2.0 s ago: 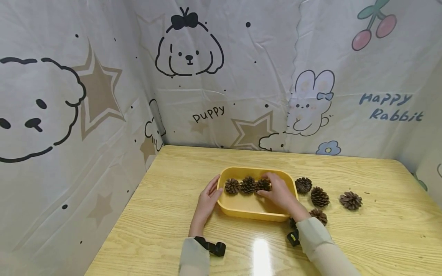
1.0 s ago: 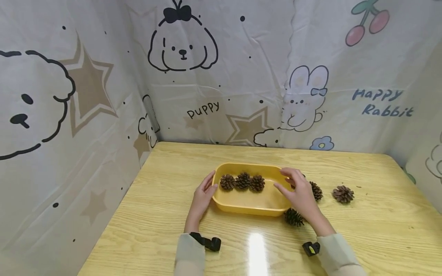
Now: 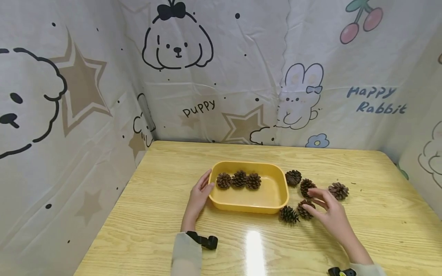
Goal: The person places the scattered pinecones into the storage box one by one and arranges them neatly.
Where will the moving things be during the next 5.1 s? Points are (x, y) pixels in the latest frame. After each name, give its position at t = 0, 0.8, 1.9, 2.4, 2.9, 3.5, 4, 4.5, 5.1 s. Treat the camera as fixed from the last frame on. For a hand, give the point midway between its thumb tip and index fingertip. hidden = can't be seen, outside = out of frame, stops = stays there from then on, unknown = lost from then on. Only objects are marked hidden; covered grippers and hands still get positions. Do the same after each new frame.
brown pinecone: (306, 209) (307, 209) (309, 203) (306, 195) (297, 189) (286, 184) (277, 182) (272, 180) (267, 181)
right hand: (302, 196) (303, 203) (306, 199) (305, 193) (297, 187) (286, 182) (275, 179) (268, 178) (265, 179)

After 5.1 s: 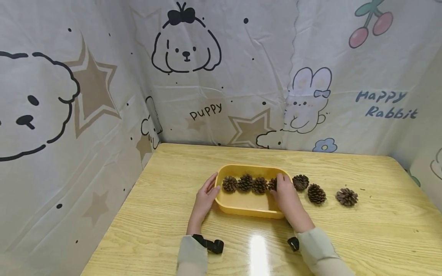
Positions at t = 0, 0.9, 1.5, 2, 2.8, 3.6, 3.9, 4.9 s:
wide light brown pinecone: (347, 197) (347, 197) (347, 197) (347, 197) (348, 197) (343, 183) (324, 180) (264, 191)
right hand: (272, 183) (272, 183) (274, 178) (315, 177) (343, 191) (340, 180) (322, 179) (262, 190)

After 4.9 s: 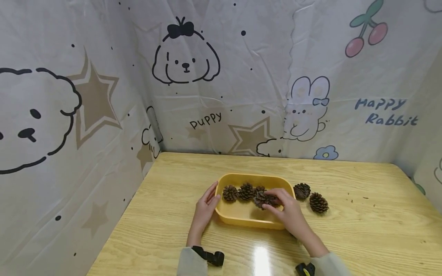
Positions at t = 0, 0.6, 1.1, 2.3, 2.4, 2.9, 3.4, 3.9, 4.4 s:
wide light brown pinecone: (264, 199) (242, 204) (236, 206) (233, 207) stops
right hand: (262, 198) (239, 202) (233, 204) (228, 205) (228, 205) (229, 204) (240, 201) (264, 197) (300, 199)

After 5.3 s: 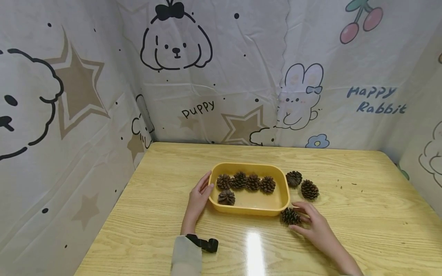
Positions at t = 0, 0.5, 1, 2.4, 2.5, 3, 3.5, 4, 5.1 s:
dark spiky pinecone: (290, 216) (291, 215) (297, 213) (286, 196) (283, 196) (266, 194) (253, 196) (246, 197) (240, 198)
right hand: (287, 213) (287, 214) (296, 211) (286, 194) (282, 194) (264, 192) (251, 193) (245, 195) (236, 194)

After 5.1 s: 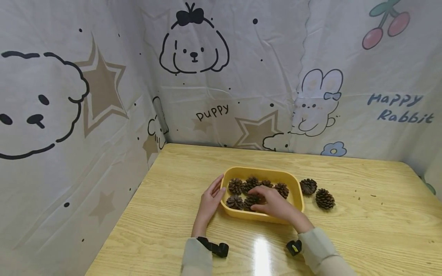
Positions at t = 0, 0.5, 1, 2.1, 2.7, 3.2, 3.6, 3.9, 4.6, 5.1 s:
round dark brown pinecone: (325, 199) (325, 199) (325, 199) (325, 199) (325, 199) (326, 198) (327, 198) (327, 196) (322, 192) (307, 193)
right hand: (248, 199) (250, 199) (258, 197) (303, 189) (321, 189) (320, 193) (321, 193) (322, 192) (320, 191) (307, 191)

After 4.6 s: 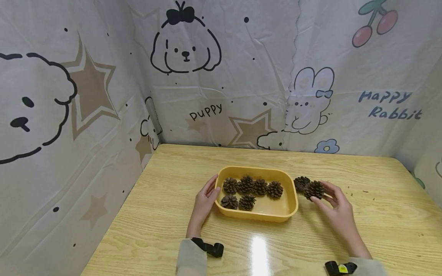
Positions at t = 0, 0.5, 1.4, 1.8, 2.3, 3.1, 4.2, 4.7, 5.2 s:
round dark brown pinecone: (314, 190) (300, 191) (277, 195) (272, 198) (268, 199) (264, 200) (258, 201) stops
right hand: (313, 188) (301, 189) (276, 193) (269, 195) (265, 197) (260, 197) (258, 196) (273, 188) (301, 174)

